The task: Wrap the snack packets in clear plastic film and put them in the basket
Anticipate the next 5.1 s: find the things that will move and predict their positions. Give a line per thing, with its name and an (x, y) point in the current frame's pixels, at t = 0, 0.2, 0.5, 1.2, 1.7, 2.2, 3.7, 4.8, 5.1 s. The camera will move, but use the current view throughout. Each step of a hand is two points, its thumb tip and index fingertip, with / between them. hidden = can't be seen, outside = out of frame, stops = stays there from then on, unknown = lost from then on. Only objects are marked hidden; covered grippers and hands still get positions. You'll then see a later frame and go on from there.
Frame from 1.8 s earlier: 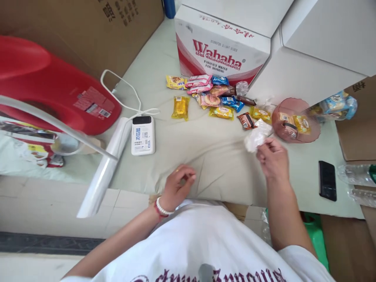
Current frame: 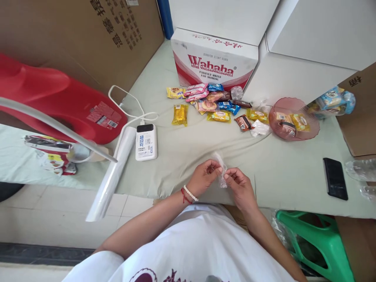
clear plastic film sheet: (222, 169) (220, 173) (220, 171) (224, 162) (233, 140) (218, 137) (225, 159) (217, 160) (215, 163)
left hand: (225, 170)/(221, 171) (224, 171)/(220, 173) (219, 173)/(215, 174) (210, 173)/(199, 161) (224, 147)/(219, 150) (221, 145)/(214, 150) (211, 157)/(209, 163) (205, 158)/(200, 163) (197, 162)/(191, 156)
right hand: (225, 174)/(225, 175) (227, 173)/(225, 176) (227, 169)/(227, 171) (250, 163)/(250, 166) (242, 151)/(240, 156) (229, 152)/(229, 153) (235, 158)/(236, 158) (223, 172)/(227, 167) (226, 173)/(228, 171)

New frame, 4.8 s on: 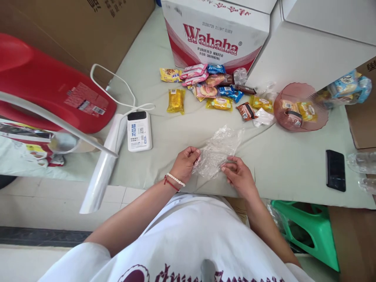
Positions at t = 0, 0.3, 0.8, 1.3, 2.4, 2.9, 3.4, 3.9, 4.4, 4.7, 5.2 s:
clear plastic film sheet: (216, 152) (214, 155) (217, 158) (219, 156) (217, 148) (217, 148) (221, 147) (222, 143) stops
left hand: (204, 150)/(199, 155) (195, 154)/(188, 147) (203, 179)/(202, 180) (205, 184)/(208, 188) (214, 178)/(214, 180) (214, 173)/(212, 177) (209, 166)/(210, 169) (211, 178)/(217, 173) (214, 166)/(213, 165) (216, 166)/(215, 168) (213, 165)/(213, 165)
right hand: (223, 165)/(227, 159) (226, 165)/(228, 164) (235, 168)/(234, 173) (221, 187)/(222, 191) (223, 181)/(220, 181) (215, 174)/(215, 179) (217, 171)/(214, 173) (217, 167)/(218, 169) (217, 170)/(218, 171) (217, 169)/(217, 170) (220, 169)/(221, 171)

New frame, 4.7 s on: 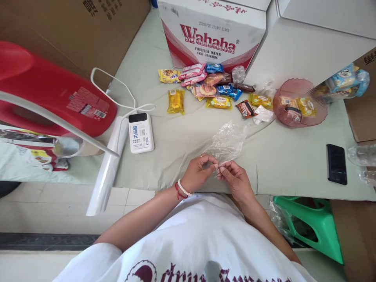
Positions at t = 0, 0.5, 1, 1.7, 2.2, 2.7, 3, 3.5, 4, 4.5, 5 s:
clear plastic film sheet: (225, 144) (225, 142) (226, 142) (219, 152) (215, 160) (220, 155) (218, 154) (215, 156) (221, 147) (229, 142) (228, 140)
left hand: (219, 164)/(218, 167) (216, 163)/(215, 163) (220, 164)/(220, 166) (203, 151)/(200, 153) (194, 159)/(196, 150) (196, 138)/(196, 144) (199, 144)/(199, 152) (188, 147)/(188, 149) (188, 124)/(191, 126) (208, 160)/(211, 145) (209, 150)/(201, 148)
right hand: (220, 167)/(220, 168) (223, 167)/(224, 169) (224, 167)/(224, 169) (227, 173)/(228, 159) (224, 156)/(223, 155) (238, 154)/(238, 155) (239, 164)/(237, 147) (234, 134)/(237, 137) (245, 128)/(244, 132) (253, 125)/(250, 130) (255, 123)/(254, 129)

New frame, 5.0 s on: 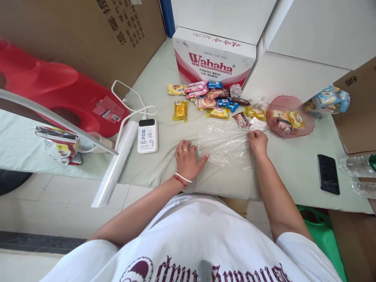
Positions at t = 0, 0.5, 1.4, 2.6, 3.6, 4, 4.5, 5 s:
clear plastic film sheet: (224, 146) (219, 146) (215, 148) (214, 151) (212, 147) (214, 142) (210, 138) (209, 149)
yellow snack packet with white label: (218, 114) (218, 114) (218, 114) (221, 113) (213, 151) (213, 151) (213, 149) (210, 151)
left hand: (206, 153)/(199, 151) (190, 141)/(187, 146) (191, 162)/(180, 167) (206, 157)/(204, 141) (184, 165)/(188, 168) (189, 140)/(188, 140) (201, 152)/(210, 150) (194, 159)/(201, 162)
right hand: (250, 131)/(249, 137) (246, 133)/(244, 137) (243, 133)/(241, 138) (226, 116)/(225, 109) (241, 174)/(236, 173) (244, 147)/(243, 148) (215, 129)/(215, 126) (221, 158)/(208, 152)

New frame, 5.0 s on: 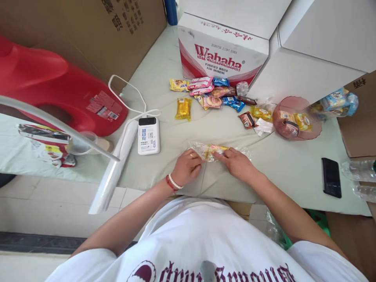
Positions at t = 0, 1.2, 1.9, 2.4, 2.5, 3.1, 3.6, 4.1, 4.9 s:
clear plastic film sheet: (217, 153) (230, 154) (219, 149) (246, 144) (283, 123) (286, 112) (294, 107) stops
yellow snack packet with white label: (216, 153) (224, 151) (217, 149) (243, 144) (280, 124) (285, 112) (294, 107) stops
clear plastic film sheet: (264, 126) (264, 126) (264, 126) (264, 126) (264, 126) (264, 126) (246, 148) (232, 164) (221, 163)
left hand: (200, 162)/(206, 165) (221, 150)/(216, 132) (213, 148)/(213, 140) (239, 170)/(235, 141) (228, 169)/(225, 145) (178, 177)/(176, 172) (215, 163)/(217, 165) (230, 162)/(225, 164) (225, 162)/(221, 163)
right hand: (226, 161)/(213, 154) (241, 151)/(241, 151) (223, 147)/(218, 145) (256, 145)/(252, 140) (301, 124)/(297, 121) (284, 114)/(280, 107) (255, 150)/(253, 148) (234, 164)/(233, 162) (223, 167)/(222, 165)

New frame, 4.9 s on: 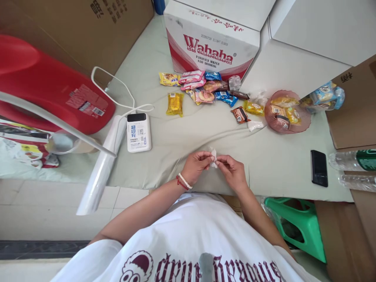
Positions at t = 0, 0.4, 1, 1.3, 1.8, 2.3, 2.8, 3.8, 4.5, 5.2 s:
clear plastic film sheet: (214, 158) (217, 156) (220, 157) (225, 151) (220, 157) (218, 158) (218, 148) (217, 147) (212, 146) (207, 144)
left hand: (218, 157)/(214, 159) (216, 154)/(214, 159) (215, 164)/(212, 163) (223, 156)/(222, 158) (204, 149)/(199, 150) (214, 153)/(208, 155) (189, 135)/(184, 141) (214, 161)/(213, 162) (213, 159)/(209, 159) (189, 139)/(185, 133)
right hand: (216, 162)/(215, 160) (223, 157)/(221, 158) (227, 150)/(228, 152) (228, 151)/(225, 149) (240, 153)/(239, 153) (228, 149)/(229, 149) (247, 155)/(248, 157) (228, 142)/(228, 146) (218, 160)/(219, 159) (236, 141)/(239, 144)

